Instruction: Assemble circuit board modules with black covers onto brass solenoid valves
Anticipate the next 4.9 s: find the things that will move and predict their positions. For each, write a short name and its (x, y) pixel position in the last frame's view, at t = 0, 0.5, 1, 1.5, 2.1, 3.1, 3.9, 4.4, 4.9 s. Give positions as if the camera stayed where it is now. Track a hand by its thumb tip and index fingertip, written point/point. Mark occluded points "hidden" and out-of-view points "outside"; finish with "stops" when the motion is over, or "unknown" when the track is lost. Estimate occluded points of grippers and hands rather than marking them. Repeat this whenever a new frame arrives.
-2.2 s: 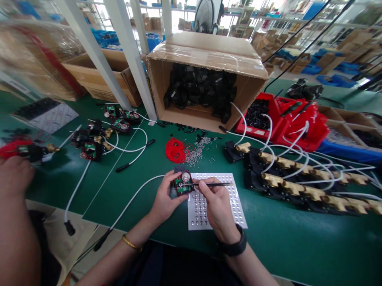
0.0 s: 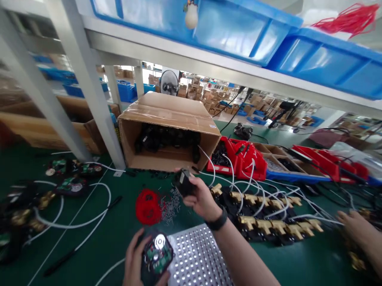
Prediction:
brass valve with circuit board module and white cable: (156, 257) (179, 268) (176, 274) (167, 272) (193, 254) (179, 264) stops
black plastic cover: (184, 182) (195, 261) (180, 277) (171, 274) (209, 264) hidden hidden hidden hidden
black tweezers: hidden outside outside (190, 270) hidden (192, 206) (199, 237) (198, 244) (203, 209)
left hand: (163, 266)/(150, 239) outside/(178, 253) outside/(179, 252) (161, 269)/(162, 241) outside/(137, 274) (182, 214)/(182, 210) (140, 272)/(133, 278) (162, 258)/(160, 246) (173, 257)/(171, 258)
right hand: (186, 179)/(178, 172) (199, 251)/(190, 243) outside/(181, 246) outside/(173, 266) outside/(204, 267) (192, 217)/(194, 216) (196, 253)/(193, 250) (194, 250)/(189, 251) (198, 219)/(196, 215)

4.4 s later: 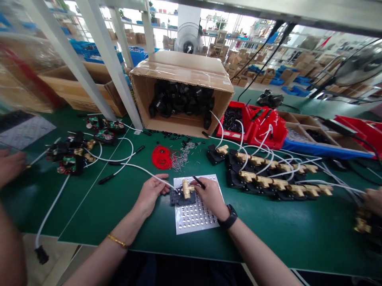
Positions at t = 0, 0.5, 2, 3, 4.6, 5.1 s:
brass valve with circuit board module and white cable: (184, 193) (183, 193) (184, 195) (185, 194) (183, 191) (225, 178)
black tweezers: (199, 182) (207, 161) (200, 210) hidden hidden hidden
left hand: (169, 183)/(169, 178) (178, 185)/(176, 186) (172, 188)/(179, 190) (167, 171)/(167, 168) unknown
right hand: (195, 185)/(191, 185) (202, 167)/(201, 166) (201, 208)/(194, 207) (193, 206)/(190, 186) (187, 211)/(192, 191) (228, 193)/(240, 184)

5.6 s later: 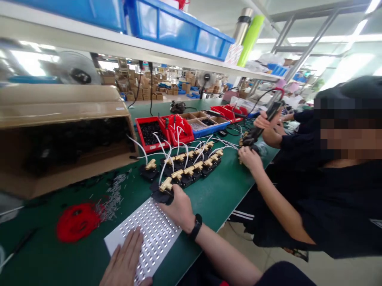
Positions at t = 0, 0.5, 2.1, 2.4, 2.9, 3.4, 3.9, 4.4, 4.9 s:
brass valve with circuit board module and white cable: (164, 191) (158, 191) (165, 183) (167, 183) (168, 177) (168, 177) (171, 173) (170, 174) (168, 175)
white sheet of silver stickers: (141, 243) (130, 259) (145, 209) stops
right hand: (161, 204)/(168, 192) (155, 205)/(165, 193) (238, 167)/(232, 166) (219, 159)/(221, 159) (218, 158)/(221, 158) (214, 159)/(217, 159) (215, 156)/(219, 157) stops

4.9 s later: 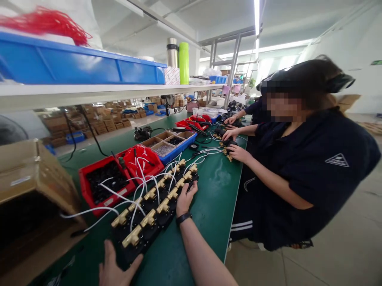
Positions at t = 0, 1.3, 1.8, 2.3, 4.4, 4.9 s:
brass valve with circuit board module and white cable: (133, 241) (131, 239) (139, 228) (160, 208) hidden hidden
batch of assembled brass valves with black covers: (156, 206) (159, 202) (165, 194) (177, 180) (182, 173) (182, 173)
left hand: (135, 247)/(105, 241) (141, 231)/(117, 221) (149, 223)/(125, 212) (164, 208)/(143, 199) unknown
right hand: (188, 184)/(195, 181) (189, 183)/(194, 179) (192, 180)/(195, 175) (179, 198)/(171, 202) unknown

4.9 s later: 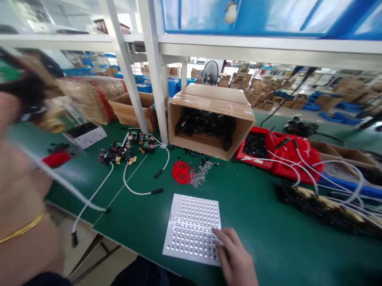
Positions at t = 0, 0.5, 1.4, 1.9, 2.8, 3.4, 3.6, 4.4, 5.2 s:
black tweezers: hidden (210, 214) (214, 203) (216, 199) (239, 195) (224, 217) (223, 217) (225, 218) (211, 204)
white sheet of silver stickers: (195, 228) (196, 226) (196, 225) (193, 228) (221, 225) (219, 222) stops
brass valve with circuit board module and white cable: (124, 165) (149, 201) (160, 206) (168, 213) (190, 229) (193, 229) (193, 226) (186, 202) (188, 202)
right hand: (220, 245)/(212, 232) (205, 214)/(191, 215) (229, 216)/(230, 209) (215, 211)/(218, 211) (237, 201)/(239, 202) (214, 211)/(216, 214) (216, 211)/(217, 215) (217, 212)/(220, 216) (207, 201)/(210, 203)

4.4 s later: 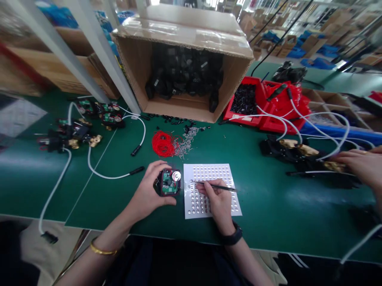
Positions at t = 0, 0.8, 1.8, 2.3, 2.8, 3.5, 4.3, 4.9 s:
black tweezers: (215, 186) (199, 180) (200, 182) hidden hidden hidden (246, 153) hidden
brass valve with circuit board module and white cable: (169, 182) (173, 180) (173, 180) (172, 175) (169, 173) (171, 175) (171, 181) (183, 181)
black plastic cover: hidden hidden hidden hidden (211, 89) (216, 173) (232, 163) (226, 154)
left hand: (178, 201)/(171, 171) (184, 192)/(169, 168) (182, 191)/(169, 167) (174, 183)/(172, 173) (172, 178)/(163, 166) (178, 184)/(165, 164) (178, 190)/(167, 170) (192, 192)/(180, 167)
right hand: (206, 183)/(209, 184) (194, 179)/(198, 179) (190, 179)/(193, 179) (207, 149)/(199, 146) (209, 100)/(209, 101) (211, 181)/(222, 166) (247, 157)/(243, 150) (224, 154)/(230, 151)

